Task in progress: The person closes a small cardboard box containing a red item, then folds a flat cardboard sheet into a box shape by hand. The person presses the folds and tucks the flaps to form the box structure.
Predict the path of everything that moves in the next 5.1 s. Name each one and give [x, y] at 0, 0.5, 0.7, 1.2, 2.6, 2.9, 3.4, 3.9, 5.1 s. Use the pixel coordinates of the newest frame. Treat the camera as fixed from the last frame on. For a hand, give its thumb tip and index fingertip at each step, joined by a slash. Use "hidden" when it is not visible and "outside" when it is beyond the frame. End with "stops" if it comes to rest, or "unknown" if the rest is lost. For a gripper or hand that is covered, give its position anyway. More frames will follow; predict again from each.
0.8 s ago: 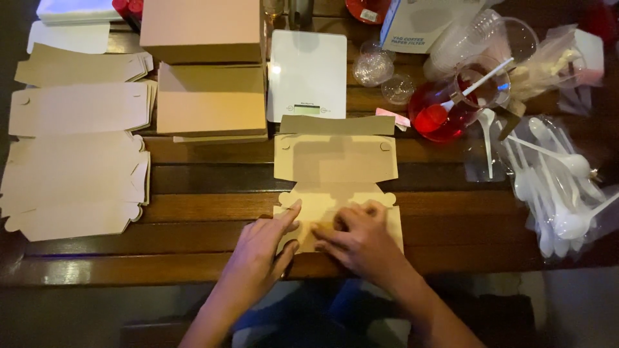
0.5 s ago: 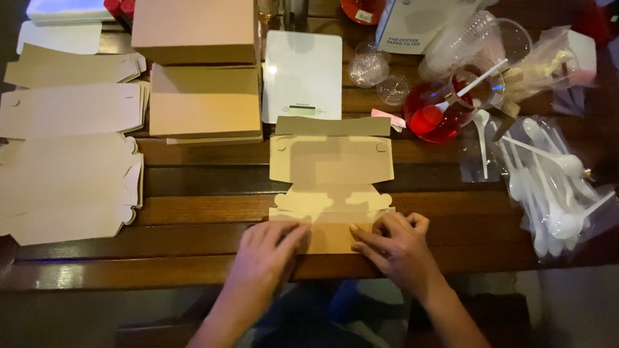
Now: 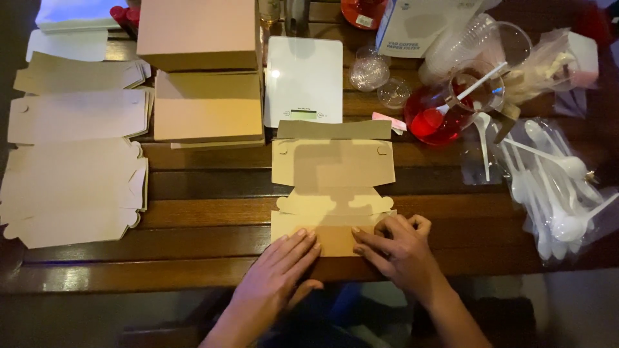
flat brown cardboard box sheet: [334, 192] [332, 190] [332, 191] [333, 191] [337, 199] [346, 207] [352, 234] [351, 230] [349, 217]
left hand: [325, 287]/[323, 247] [322, 276]/[319, 246] [322, 275]/[319, 244] [324, 274]/[320, 246] [299, 247]/[300, 218] [315, 277]/[316, 242] [364, 328]/[360, 301] [377, 330]/[380, 299] [295, 217]/[300, 194]
right hand: [359, 251]/[353, 234] [331, 249]/[324, 232] [354, 250]/[347, 234] [361, 249]/[357, 233] [383, 295]/[400, 257] [393, 298]/[409, 254] [406, 276]/[451, 222] [407, 241]/[448, 192] [341, 248]/[344, 215]

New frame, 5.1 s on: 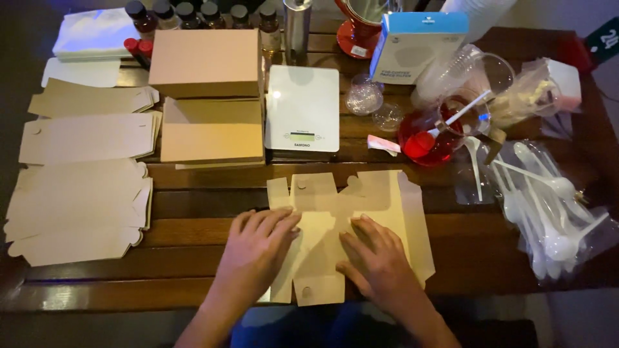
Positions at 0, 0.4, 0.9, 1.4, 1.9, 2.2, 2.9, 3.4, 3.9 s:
left hand: [294, 237]/[299, 214] [284, 224]/[287, 198] [290, 221]/[289, 172] [290, 221]/[294, 176] [299, 236]/[300, 213] [307, 247]/[297, 213] stops
right hand: [339, 268]/[342, 235] [351, 269]/[355, 233] [355, 266]/[359, 232] [355, 265]/[359, 230] [356, 265]/[360, 230] [354, 252]/[354, 222] [290, 197]/[304, 193] stops

